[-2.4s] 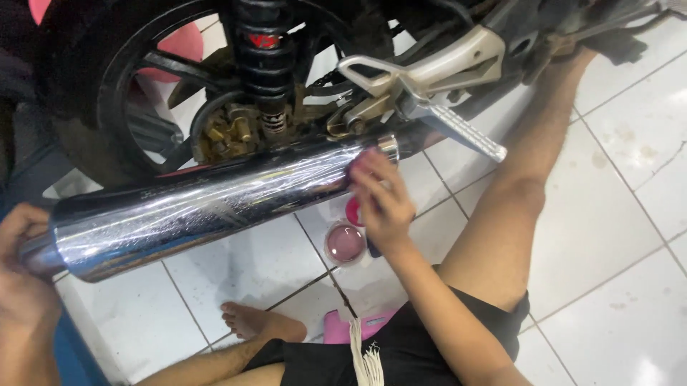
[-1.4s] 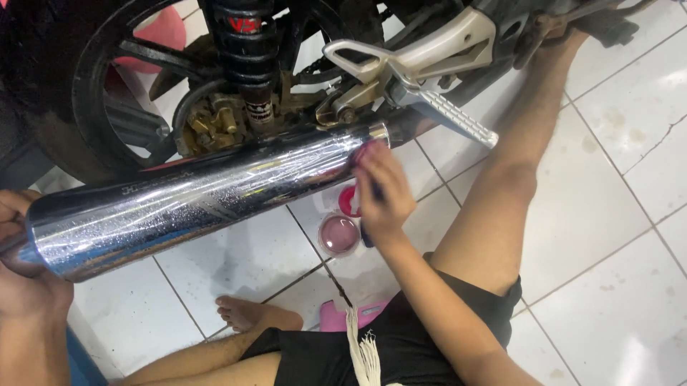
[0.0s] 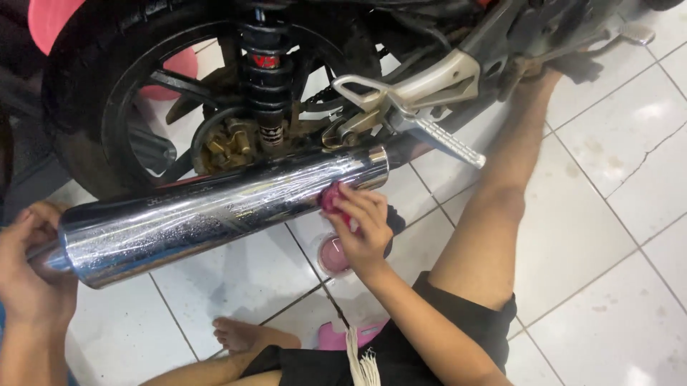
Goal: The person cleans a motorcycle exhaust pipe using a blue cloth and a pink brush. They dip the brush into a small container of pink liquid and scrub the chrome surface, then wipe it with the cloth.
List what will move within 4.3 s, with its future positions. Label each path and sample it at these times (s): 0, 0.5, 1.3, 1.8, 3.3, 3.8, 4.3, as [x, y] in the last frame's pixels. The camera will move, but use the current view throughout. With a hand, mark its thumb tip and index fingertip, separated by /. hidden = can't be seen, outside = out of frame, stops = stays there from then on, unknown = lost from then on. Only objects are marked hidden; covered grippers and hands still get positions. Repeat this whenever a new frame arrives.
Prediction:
pink scrubbing pad: [334, 199] [331, 209] [279, 217] [267, 221] [222, 218] [228, 190] [182, 224]
left hand: [31, 216]/[61, 234] [32, 224]/[56, 238] [20, 216]/[53, 232] [16, 213]/[61, 233] [21, 212]/[59, 233] [14, 218]/[55, 237] [20, 218]/[55, 238]
right hand: [322, 211]/[337, 200] [327, 215]/[341, 197] [280, 230]/[286, 208] [271, 231]/[275, 217] [231, 230]/[215, 210] [237, 201]/[216, 192] [195, 237]/[169, 232]

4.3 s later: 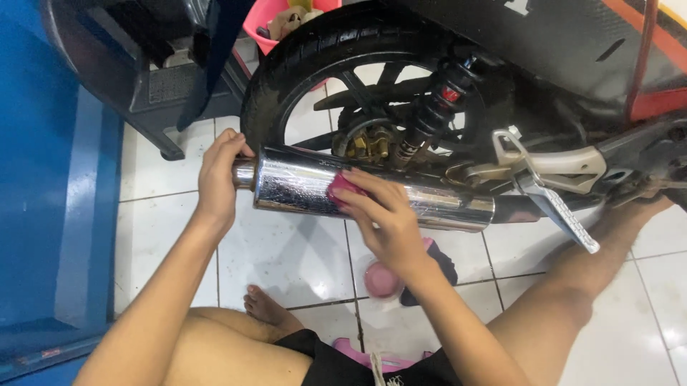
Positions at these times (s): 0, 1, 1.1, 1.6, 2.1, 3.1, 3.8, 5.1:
pink scrubbing pad: [343, 190] [312, 183] [311, 174] [283, 188] [268, 178] [273, 205] [297, 211] [330, 218]
left hand: [241, 137]/[249, 161] [187, 132]/[244, 162] [189, 133]/[245, 161] [195, 134]/[248, 161] [202, 133]/[248, 160] [231, 132]/[248, 159] [233, 134]/[247, 159] [236, 135]/[249, 161]
right hand: [344, 204]/[335, 191] [313, 199]/[305, 186] [310, 189]/[304, 175] [284, 203]/[271, 196] [267, 197]/[259, 174] [273, 219]/[271, 180] [300, 219]/[316, 189] [328, 227]/[345, 213]

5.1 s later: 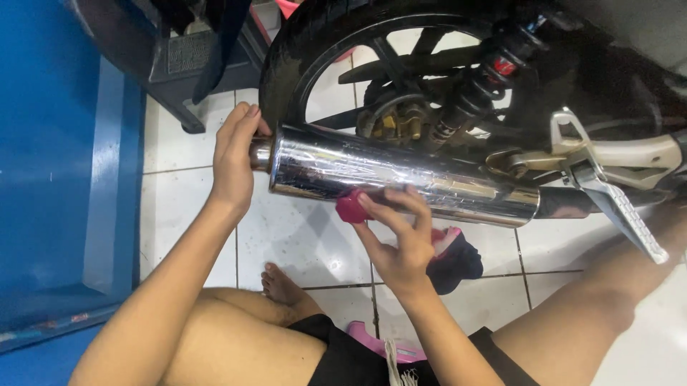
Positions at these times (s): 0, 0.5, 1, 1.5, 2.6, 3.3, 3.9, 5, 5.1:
pink scrubbing pad: [353, 206] [399, 209] [424, 200] [408, 215] [469, 218] [487, 222] [493, 228] [423, 224] [412, 222]
right hand: [350, 215]/[370, 202] [393, 215]/[420, 211] [409, 206]/[441, 203] [406, 222]/[427, 217] [467, 227]/[489, 217] [479, 231]/[496, 224] [488, 232]/[508, 221] [418, 222]/[429, 222] [408, 222]/[418, 220]

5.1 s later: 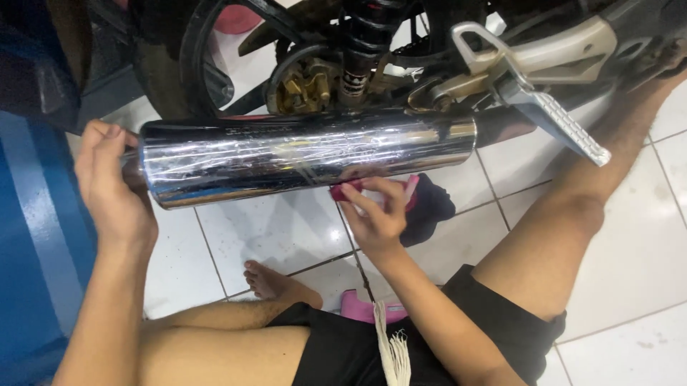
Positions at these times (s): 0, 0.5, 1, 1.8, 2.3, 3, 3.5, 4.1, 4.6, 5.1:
pink scrubbing pad: [345, 191] [344, 190] [309, 196] [283, 200] [244, 206] [210, 212] [171, 203] [229, 189] [331, 158] [344, 150]
left hand: [117, 131]/[130, 151] [125, 129]/[124, 159] [125, 129]/[131, 147] [127, 131]/[133, 152] [91, 136]/[133, 149] [79, 135]/[113, 161] [102, 129]/[137, 145] [102, 126]/[133, 150] [114, 128]/[132, 149] [120, 130]/[121, 162]
right hand: [343, 191]/[349, 188] [343, 183]/[347, 187] [308, 191]/[305, 195] [278, 196]/[275, 196] [243, 206]/[236, 203] [201, 221]/[208, 210] [168, 208]/[147, 194] [236, 203]/[217, 178] [334, 169]/[331, 145] [340, 164]/[342, 133]

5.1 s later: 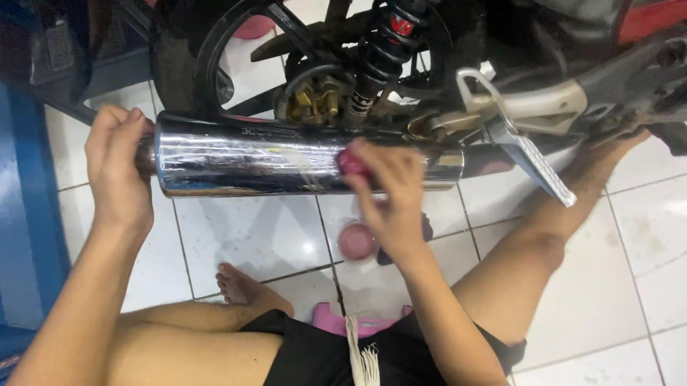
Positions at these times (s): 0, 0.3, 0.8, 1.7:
pink scrubbing pad: [352, 163] [373, 164] [374, 179] [427, 164]
right hand: [346, 176]/[354, 147] [366, 174]/[376, 148] [377, 192]/[373, 166] [427, 175]/[433, 155]

